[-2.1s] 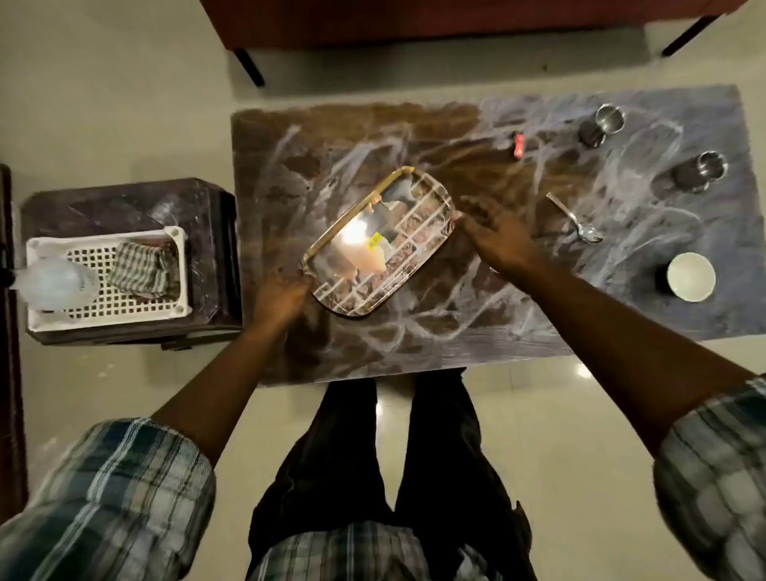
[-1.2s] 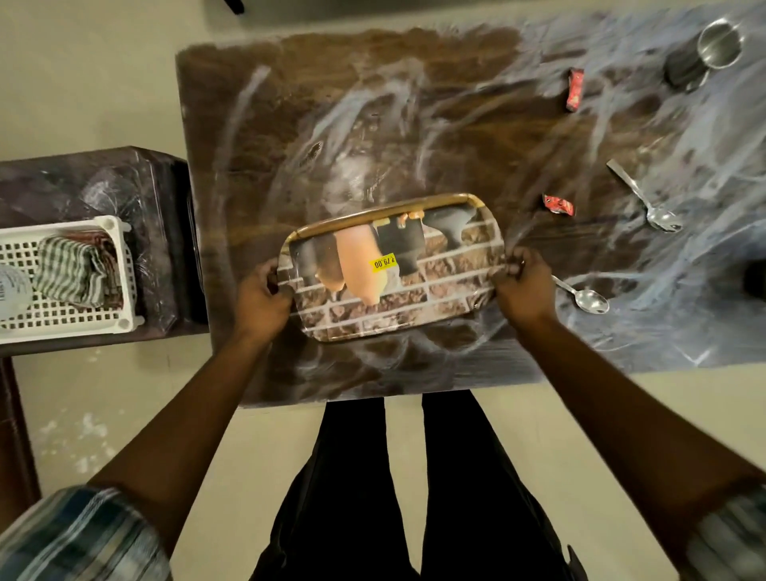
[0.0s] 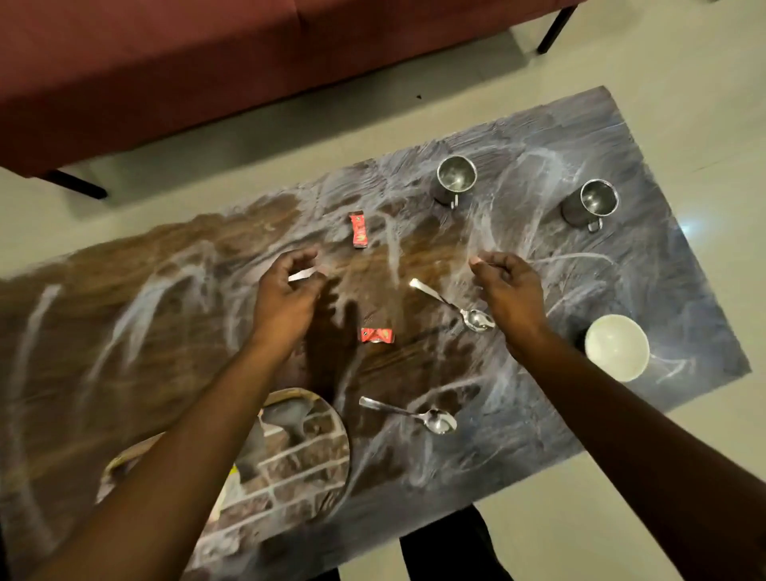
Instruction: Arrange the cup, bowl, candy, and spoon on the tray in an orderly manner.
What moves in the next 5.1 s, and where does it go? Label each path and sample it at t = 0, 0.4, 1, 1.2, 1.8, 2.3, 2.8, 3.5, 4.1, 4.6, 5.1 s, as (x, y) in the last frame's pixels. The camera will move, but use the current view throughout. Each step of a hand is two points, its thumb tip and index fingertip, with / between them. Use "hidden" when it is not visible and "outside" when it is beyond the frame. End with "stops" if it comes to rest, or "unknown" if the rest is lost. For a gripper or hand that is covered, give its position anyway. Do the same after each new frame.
small steel cup: (455, 178) (455, 178) (367, 226) (260, 331) (136, 487) (133, 487) stops
small steel cup: (592, 202) (592, 202) (592, 202) (592, 202) (592, 202) (592, 202) (592, 202) (592, 202) (543, 209) (257, 409) (196, 462)
left hand: (324, 276)/(320, 259) (444, 186)/(427, 171) (340, 242)/(332, 224) (225, 361)/(219, 338) (113, 511)/(118, 487) (110, 511)/(115, 491) (285, 375)/(273, 359) (588, 210)/(559, 198) (533, 215)/(522, 201) (232, 445)/(236, 428) (180, 490)/(191, 472)
right hand: (474, 257)/(478, 258) (477, 180)/(473, 179) (378, 234)/(370, 224) (267, 346)/(263, 333) (147, 481)/(155, 459) (143, 485)/(161, 455) (355, 366)/(353, 360) (630, 198)/(625, 192) (573, 207)/(558, 198) (270, 413)/(259, 399) (212, 460)/(212, 442)

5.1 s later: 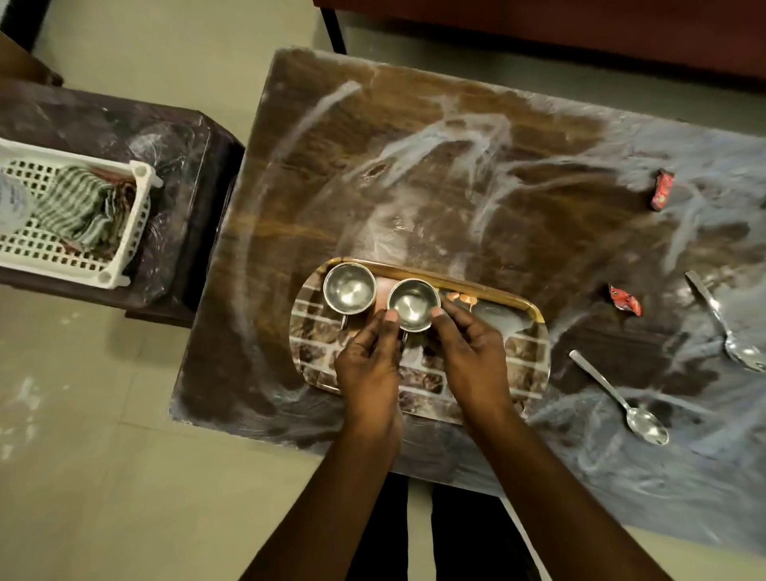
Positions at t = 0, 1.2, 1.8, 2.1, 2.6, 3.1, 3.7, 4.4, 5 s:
white bowl: outside outside outside outside (480, 394) (365, 372) (362, 366) stops
left hand: (393, 319)/(394, 312) (720, 377)/(700, 344) outside outside (440, 395)/(454, 373) (328, 374)/(332, 353) (321, 369)/(310, 336) (614, 303)/(602, 302) (621, 292)/(621, 291)
right hand: (438, 311)/(433, 297) outside outside outside (517, 400)/(516, 385) (403, 378)/(401, 360) (405, 378)/(413, 358) (678, 344)/(678, 340) (657, 304)/(654, 301)

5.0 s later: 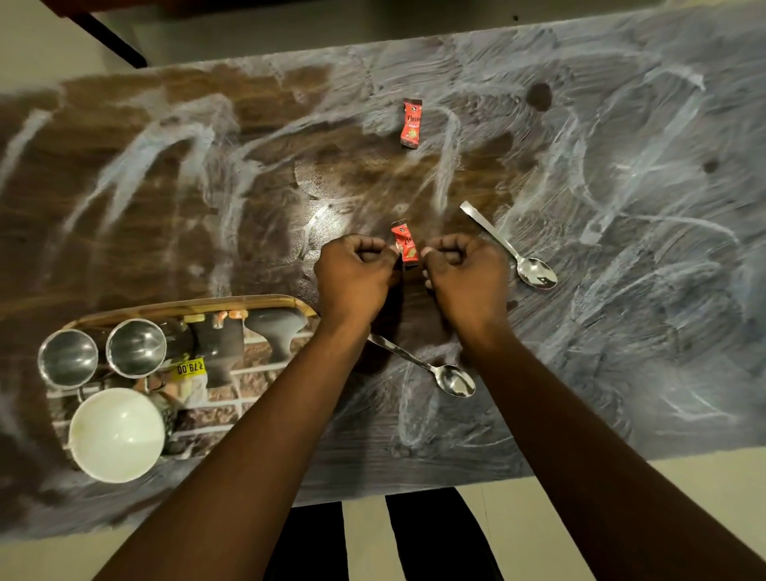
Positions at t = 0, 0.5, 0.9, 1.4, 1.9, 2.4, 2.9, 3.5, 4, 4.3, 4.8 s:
red wrapped candy: (405, 243) (374, 257) (267, 348) (240, 336) stops
red wrapped candy: (410, 123) (410, 123) (410, 123) (410, 123) (410, 123) (410, 123) (397, 137) (265, 337) (273, 334) stops
left hand: (393, 252)/(390, 251) (371, 279)/(365, 261) (269, 365)/(261, 354) (248, 359)/(256, 364) (253, 359)/(250, 367) (356, 244)/(360, 253) (361, 254)/(366, 255) (263, 362)/(275, 365) (278, 360)/(287, 364) (284, 360)/(290, 374) (408, 348)/(393, 337)
right hand: (431, 252)/(431, 249) (372, 254)/(377, 253) (264, 328)/(274, 326) (249, 320)/(247, 318) (255, 307)/(266, 315) (416, 137)/(430, 124) (396, 145)/(401, 129) (278, 326)/(279, 336) (282, 321)/(293, 332) (314, 321)/(324, 330) (462, 388)/(477, 388)

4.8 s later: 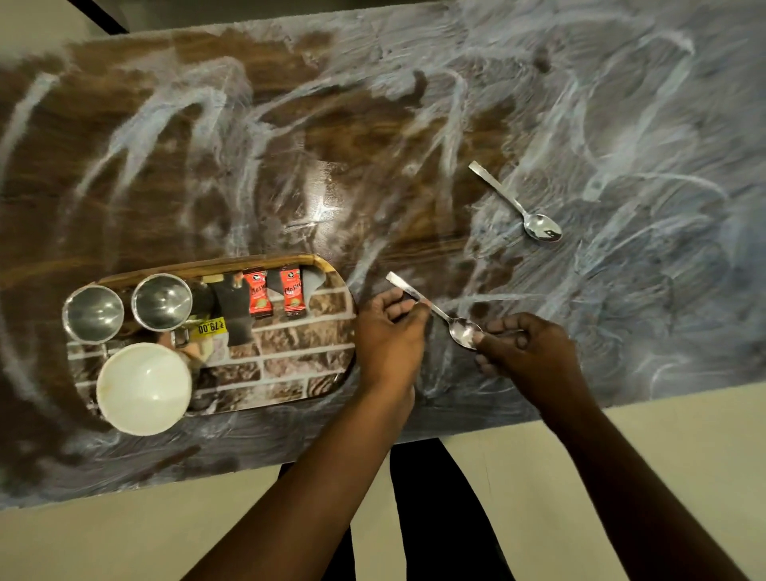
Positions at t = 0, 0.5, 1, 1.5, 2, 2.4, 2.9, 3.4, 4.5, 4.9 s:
steel spoon: (438, 311) (384, 314) (278, 336) stops
steel spoon: (517, 205) (517, 205) (517, 205) (517, 205) (517, 205) (520, 205) (397, 256) (255, 383) (202, 391) (202, 391)
left hand: (424, 300)/(408, 292) (346, 311)/(349, 312) (259, 344)/(265, 344) (256, 341)/(263, 343) (408, 240)/(402, 235) (493, 204)/(487, 200) (368, 261)/(374, 265) (257, 379)/(260, 383) (229, 414)/(229, 423) (40, 387)/(44, 373)
right hand: (476, 338)/(489, 338) (430, 325)/(430, 319) (333, 324)/(330, 319) (326, 323)/(325, 319) (518, 246)/(524, 253) (548, 237)/(555, 242) (446, 281)/(447, 283) (333, 366)/(333, 372) (342, 345)/(348, 347) (357, 311)/(357, 302)

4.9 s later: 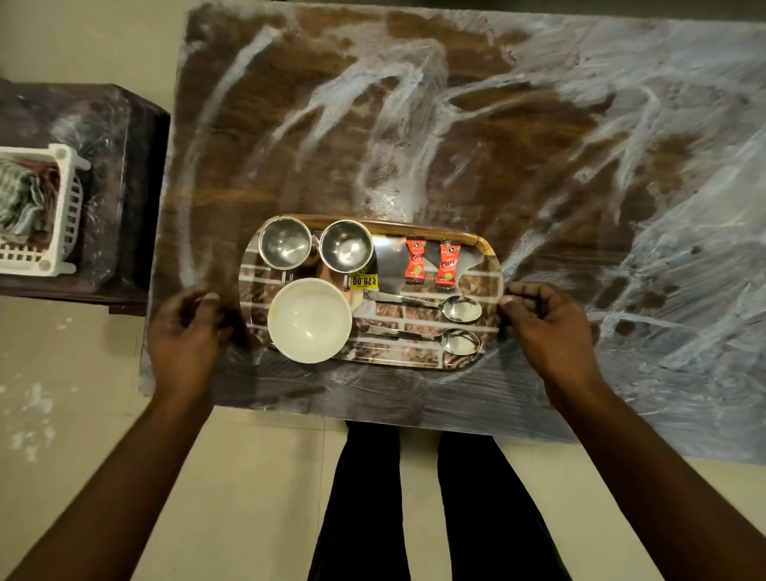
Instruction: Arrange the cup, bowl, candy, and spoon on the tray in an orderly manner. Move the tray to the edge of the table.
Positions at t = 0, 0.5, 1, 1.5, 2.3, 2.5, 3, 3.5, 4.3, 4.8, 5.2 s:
brick-patterned serving tray: (371, 292) (366, 296) (294, 273) (143, 209) (208, 204) (209, 203) (219, 209) (216, 197) stops
left hand: (219, 297)/(219, 287) (237, 294)/(238, 279) (132, 331)/(131, 311) (55, 408)/(63, 390) (217, 340)/(211, 337) (223, 340)/(219, 337) (226, 340)/(219, 338) (116, 349)/(105, 344) outside outside outside
right hand: (507, 299)/(505, 291) (498, 298)/(487, 288) (476, 198)/(457, 189) (273, 6)/outside (234, 78)/(218, 82) (238, 86)/(208, 85) (247, 96)/(222, 93) (188, 104)/(184, 100) outside outside outside/(7, 166)

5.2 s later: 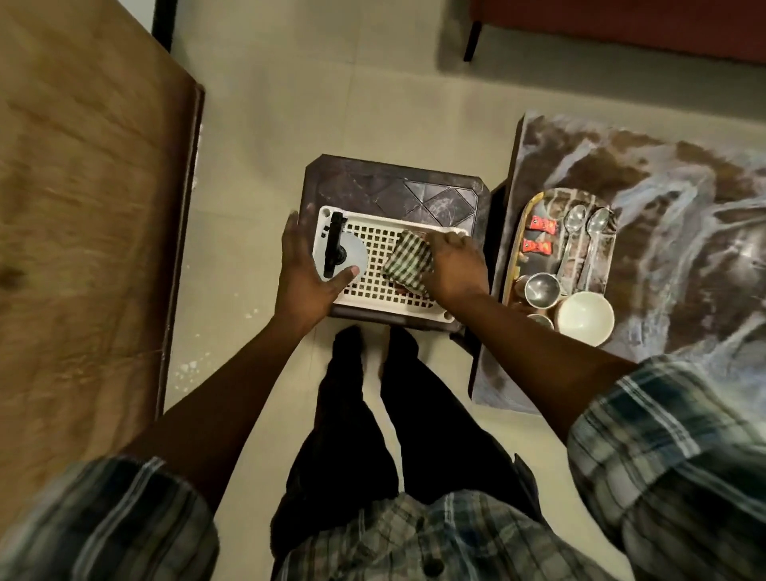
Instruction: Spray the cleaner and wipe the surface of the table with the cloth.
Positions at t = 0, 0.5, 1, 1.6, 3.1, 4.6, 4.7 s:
translucent spray bottle with black nozzle: (340, 254) (343, 253) (492, 329) outside outside outside outside
green checkered cloth: (409, 260) (445, 259) (646, 416) outside outside outside outside
left hand: (358, 269)/(314, 210) (373, 239)/(372, 211) (636, 331)/(613, 328) outside outside outside outside
right hand: (431, 272)/(433, 244) (447, 274)/(452, 263) (684, 445)/(671, 410) outside outside outside outside

